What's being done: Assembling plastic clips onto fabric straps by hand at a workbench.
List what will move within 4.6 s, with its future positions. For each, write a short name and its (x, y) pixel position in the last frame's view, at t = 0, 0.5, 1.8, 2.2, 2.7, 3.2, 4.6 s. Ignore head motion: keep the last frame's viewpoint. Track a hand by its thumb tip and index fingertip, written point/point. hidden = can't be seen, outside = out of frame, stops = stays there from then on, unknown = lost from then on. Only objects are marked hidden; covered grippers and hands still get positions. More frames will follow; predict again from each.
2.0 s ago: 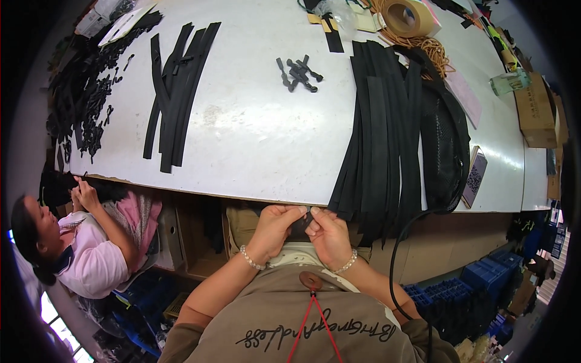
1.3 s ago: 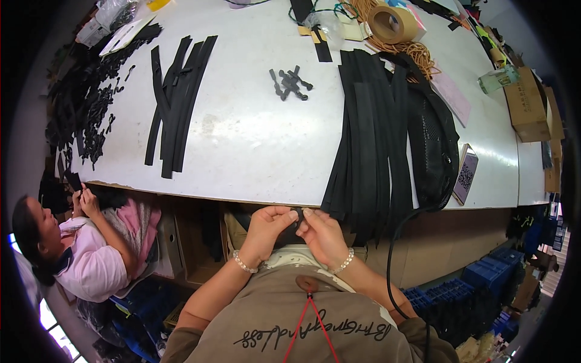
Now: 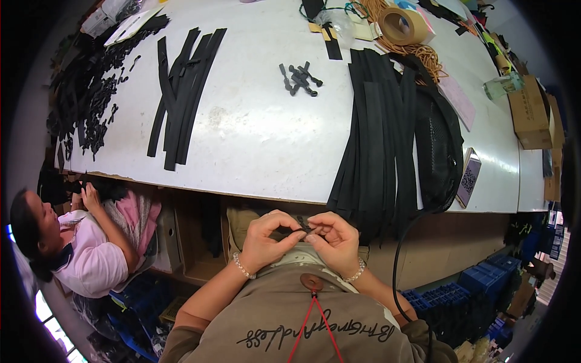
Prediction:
black plastic clip with pull tab: (304, 226) (306, 227) (305, 225) (310, 206) (309, 204) (307, 208) (302, 221)
left hand: (300, 235)/(296, 229) (304, 241)/(299, 234) (301, 229)/(306, 221) (297, 215)/(303, 211) (295, 212)/(304, 209) (294, 213)/(301, 210) (296, 223)/(299, 220)
right hand: (312, 235)/(312, 225) (311, 241)/(310, 231) (305, 234)/(312, 226) (303, 226)/(305, 224) (307, 220)/(306, 220) (308, 224)/(308, 229) (308, 226)/(308, 228)

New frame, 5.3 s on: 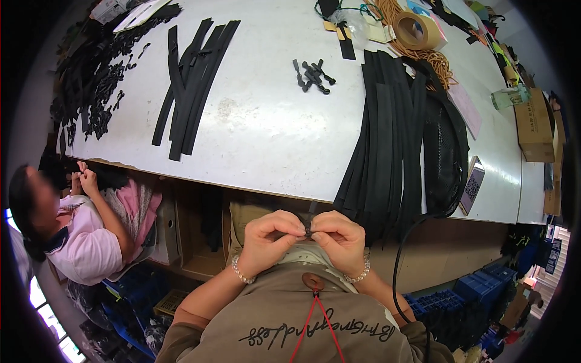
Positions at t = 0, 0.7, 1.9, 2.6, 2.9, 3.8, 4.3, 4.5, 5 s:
left hand: (302, 237)/(299, 235) (299, 223)/(303, 213) (301, 227)/(300, 221) (301, 230)/(299, 224) (300, 226)/(299, 220) (300, 231)/(299, 227) (301, 234)/(299, 230) (299, 236)/(300, 233) (301, 218)/(306, 208)

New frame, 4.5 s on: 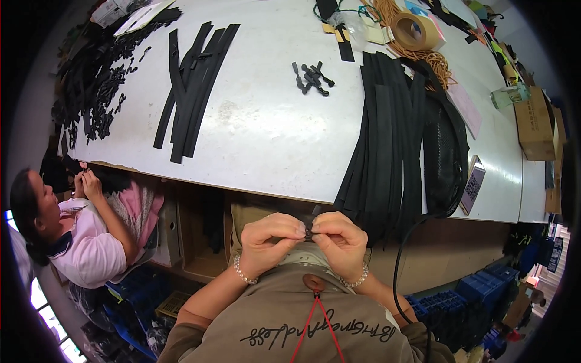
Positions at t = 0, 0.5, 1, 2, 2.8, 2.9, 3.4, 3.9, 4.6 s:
left hand: (300, 237)/(300, 234) (301, 219)/(306, 209) (305, 216)/(314, 214) (302, 222)/(307, 213) (302, 219)/(313, 213) (302, 218)/(311, 212) (308, 225)/(313, 217) (307, 231)/(313, 224) (305, 223)/(304, 219)
right hand: (315, 236)/(317, 231) (309, 233)/(312, 228) (318, 229)/(317, 231) (316, 230)/(323, 237) (317, 231)/(326, 237) (318, 230)/(327, 236) (321, 231)/(330, 239) (320, 233)/(321, 236) (319, 221)/(317, 219)

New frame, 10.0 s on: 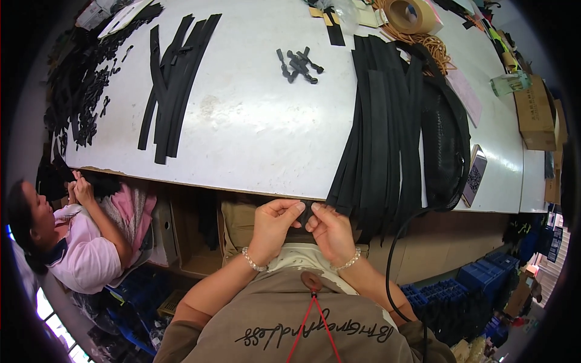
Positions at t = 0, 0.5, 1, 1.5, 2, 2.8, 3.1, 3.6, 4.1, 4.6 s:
black plastic clip with pull tab: (308, 207) (310, 211) (307, 221) (306, 214) (307, 215) (305, 210) (304, 212) (305, 211) (302, 208) (298, 206)
left hand: (302, 207)/(303, 205) (303, 206)/(305, 205) (300, 226)/(300, 222) (300, 217)/(300, 214) (301, 219)/(301, 214) (300, 203)/(304, 204) (297, 212)/(299, 210) (297, 225)/(297, 222) (294, 222)/(292, 213) (294, 222)/(297, 211)
right hand: (317, 207)/(318, 207) (318, 206)/(319, 207) (316, 228)/(318, 222) (316, 217)/(314, 212) (312, 222)/(311, 211) (315, 205)/(315, 207) (314, 213)/(312, 212) (314, 225)/(315, 219) (309, 221)/(310, 213) (304, 221)/(308, 219)

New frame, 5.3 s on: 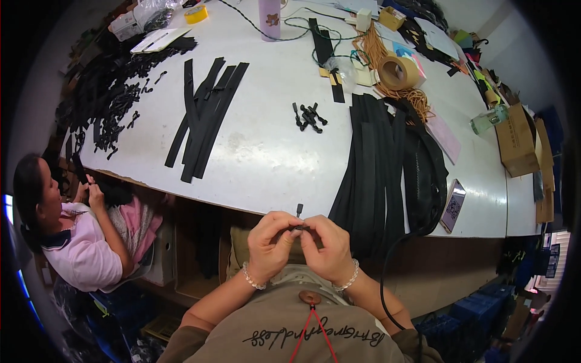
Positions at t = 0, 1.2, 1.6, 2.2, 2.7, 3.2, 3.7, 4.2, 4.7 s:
black fabric zipper strap: (298, 229) (298, 223) (297, 223) (301, 254) (302, 245) (303, 248) (306, 249) (306, 252) (305, 246)
black plastic clip with pull tab: (299, 216) (304, 211) (300, 208) (305, 245) (307, 232) (307, 235) (309, 245) stops
left hand: (299, 230)/(299, 222) (301, 224)/(303, 216) (298, 225)/(299, 216) (299, 241)/(300, 241) (300, 230)/(302, 231) (302, 229)/(304, 230) (302, 250)/(302, 245) (302, 254)/(304, 251) (306, 252)/(306, 243)
right hand: (306, 234)/(305, 226) (311, 225)/(310, 225) (308, 225)/(307, 221) (309, 245)/(308, 243) (314, 232)/(314, 234) (315, 231)/(315, 233) (316, 250)/(319, 244) (316, 254)/(320, 249) (318, 249)/(321, 244)

